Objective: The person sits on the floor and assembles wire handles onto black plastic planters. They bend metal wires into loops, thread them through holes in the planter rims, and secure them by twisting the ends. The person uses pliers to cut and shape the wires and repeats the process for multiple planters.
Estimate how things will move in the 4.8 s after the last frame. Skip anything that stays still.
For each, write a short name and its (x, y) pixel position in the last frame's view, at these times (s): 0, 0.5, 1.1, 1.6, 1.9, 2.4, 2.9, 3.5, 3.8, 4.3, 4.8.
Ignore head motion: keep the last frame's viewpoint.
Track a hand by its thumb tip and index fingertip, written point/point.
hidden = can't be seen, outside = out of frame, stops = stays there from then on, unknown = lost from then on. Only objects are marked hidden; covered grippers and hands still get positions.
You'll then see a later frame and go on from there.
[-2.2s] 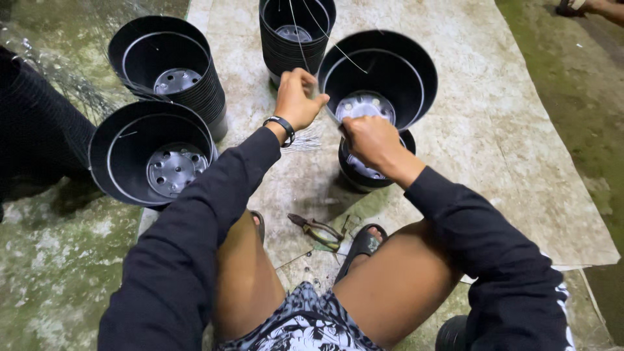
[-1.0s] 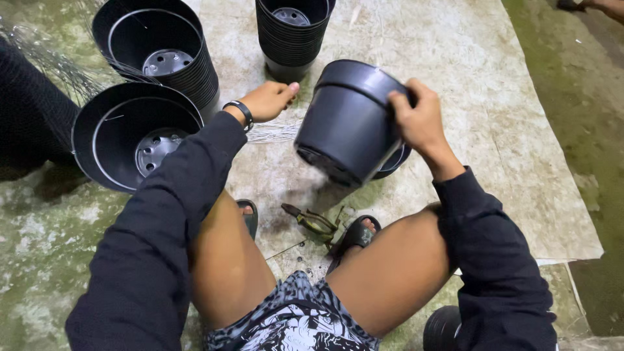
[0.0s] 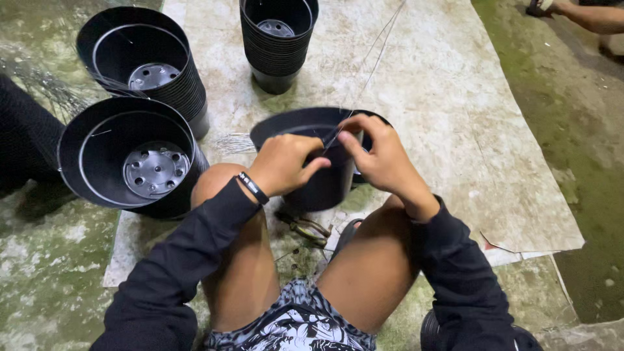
black plastic planter: (312, 161) (318, 188) (317, 187) (317, 186) (316, 188) (319, 186) (317, 182) (354, 84) (348, 76) (344, 70) (303, 151)
wire hanger with hook: (371, 68) (386, 73) (386, 74) (373, 63) (379, 68) (398, 74) (374, 59) (335, 68) (308, 58) (300, 81) (211, 135)
left hand: (329, 164)/(319, 151) (341, 194)/(337, 173) (338, 176)/(334, 169) (330, 189)/(342, 171) (334, 180)/(340, 161) (332, 194)/(340, 186) (328, 171)/(321, 161) (311, 100)/(301, 99) (302, 117)/(302, 109) (296, 88)/(288, 92) (261, 121)/(261, 113)
right hand: (344, 136)/(344, 129) (347, 160)/(345, 160) (347, 155)/(347, 158) (336, 147)/(339, 154) (340, 144)/(341, 150) (358, 198)/(352, 173) (354, 188)/(356, 180) (327, 129)/(336, 130) (325, 126)/(327, 129) (316, 134)/(309, 122) (355, 178)/(339, 156)

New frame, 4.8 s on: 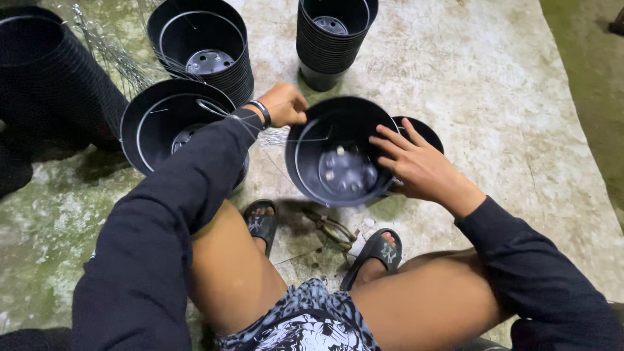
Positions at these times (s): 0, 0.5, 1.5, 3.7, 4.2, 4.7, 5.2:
black plastic planter: (342, 152) (333, 183) (323, 173) (189, 127) (188, 127) (180, 129) (180, 129)
wire hanger with hook: (255, 125) (286, 102) (297, 57) hidden hidden hidden hidden
left hand: (304, 117)/(306, 109) (259, 42)/(302, 56) (293, 26)/(305, 42) unknown
right hand: (393, 187)/(380, 162) (361, 219)/(357, 203) (339, 230)/(325, 212) (181, 185)/(193, 177) (185, 187)/(192, 177) (276, 185)/(274, 169) (322, 193)/(322, 182)

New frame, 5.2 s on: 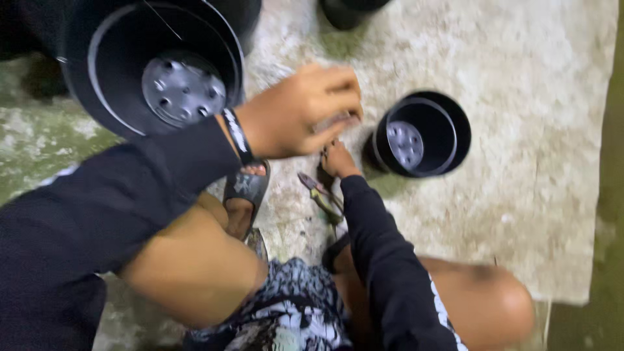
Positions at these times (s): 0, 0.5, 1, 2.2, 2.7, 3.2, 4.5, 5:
wire hanger with hook: hidden hidden hidden (351, 75) outside outside outside (328, 9)
left hand: (353, 128)/(357, 117) (317, 81)/(327, 65) (327, 79)/(332, 73) (344, 89)/(338, 107) (371, 31)/(366, 32) (384, 51)/(377, 53) outside outside
right hand: (320, 155)/(323, 143) (288, 125)/(291, 113) (281, 126)/(283, 114) (378, 73)/(365, 74) (375, 103)/(381, 88) (388, 87)/(391, 78) (379, 118)/(385, 110) (398, 125)/(401, 128)

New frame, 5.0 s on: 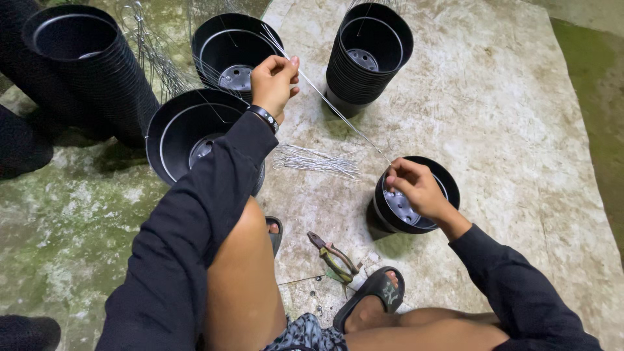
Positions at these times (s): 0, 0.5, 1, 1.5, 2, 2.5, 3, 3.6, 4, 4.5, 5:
wire hanger with hook: (327, 100) (325, 106) (331, 115) (340, 124) (339, 129) (313, 109) (345, 177) (346, 183) (373, 159) (369, 166) (335, 210)
left hand: (297, 59)/(294, 70) (282, 49)/(280, 60) (285, 44)/(284, 54) (304, 50)/(303, 57) (304, 53)/(301, 58) (302, 58)/(297, 61) (377, 154)/(370, 153) (379, 175)/(372, 172) (385, 165)/(381, 164) (385, 165)/(383, 167) (341, 210)/(338, 211)
right hand: (388, 180)/(392, 182) (407, 184)/(403, 193) (398, 192)/(405, 205) (392, 199)/(393, 212) (390, 201)/(379, 211) (396, 197)/(376, 200) (387, 161)/(383, 149) (384, 169)/(389, 167) (392, 161)/(396, 159) (380, 190)/(385, 193) (322, 271)/(333, 251)

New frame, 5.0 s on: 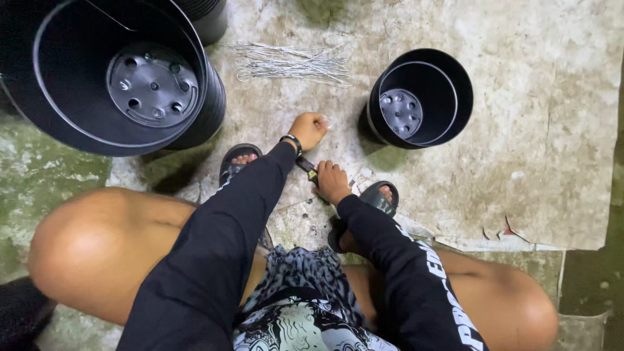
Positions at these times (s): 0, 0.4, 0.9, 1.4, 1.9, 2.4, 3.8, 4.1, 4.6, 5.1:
wire hanger with hook: (322, 125) (293, 139) (296, 139) (297, 140) (298, 141) (294, 138) (362, 109) (341, 123) stops
pliers with yellow-green handles: (312, 173) (322, 156) (315, 155) (315, 155) (315, 156) (320, 162) (338, 168) stops
left hand: (329, 125)/(325, 125) (304, 137)/(302, 136) (304, 138)/(304, 139) (306, 139)/(306, 140) (306, 139)/(306, 140) (306, 136)/(304, 136) (367, 109)/(364, 110) (376, 112)/(373, 113) (377, 120)/(374, 119) (376, 122)/(374, 120)
right hand: (313, 189)/(323, 167) (319, 166)/(315, 160) (309, 163)/(305, 160) (310, 163)/(306, 157) (301, 164)/(310, 167) (316, 166)/(327, 153) (387, 105)/(387, 100) (393, 116)/(394, 102) (386, 125)/(386, 122) (385, 132)/(384, 125)

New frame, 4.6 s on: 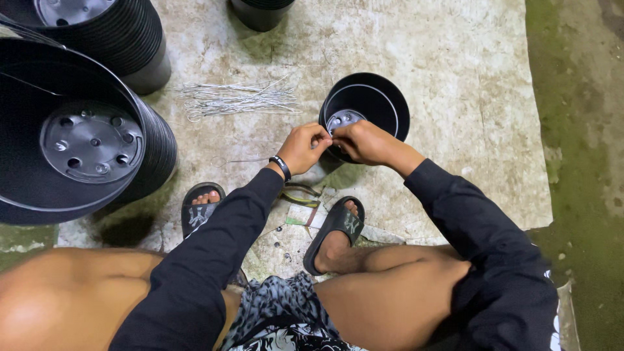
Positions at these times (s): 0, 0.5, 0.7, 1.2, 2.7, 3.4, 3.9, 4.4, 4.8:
wire hanger with hook: (293, 153) (294, 153) (294, 153) (294, 155) (324, 148) (344, 125) (365, 116) (336, 76) (302, 99)
left hand: (329, 142)/(326, 141) (328, 143)/(327, 142) (328, 144)/(327, 143) (330, 146)/(328, 144) (326, 147)/(325, 148) (325, 139)/(320, 144) (320, 120)/(318, 120) (328, 53)/(338, 30) (300, 81)/(307, 75)
right hand: (338, 145)/(337, 143) (338, 153)/(336, 145) (337, 152)/(336, 147) (336, 150)/(337, 147) (331, 152)/(335, 150) (370, 114)/(379, 115) (405, 107)/(414, 112) (352, 167)/(356, 175) (313, 183)/(309, 178)

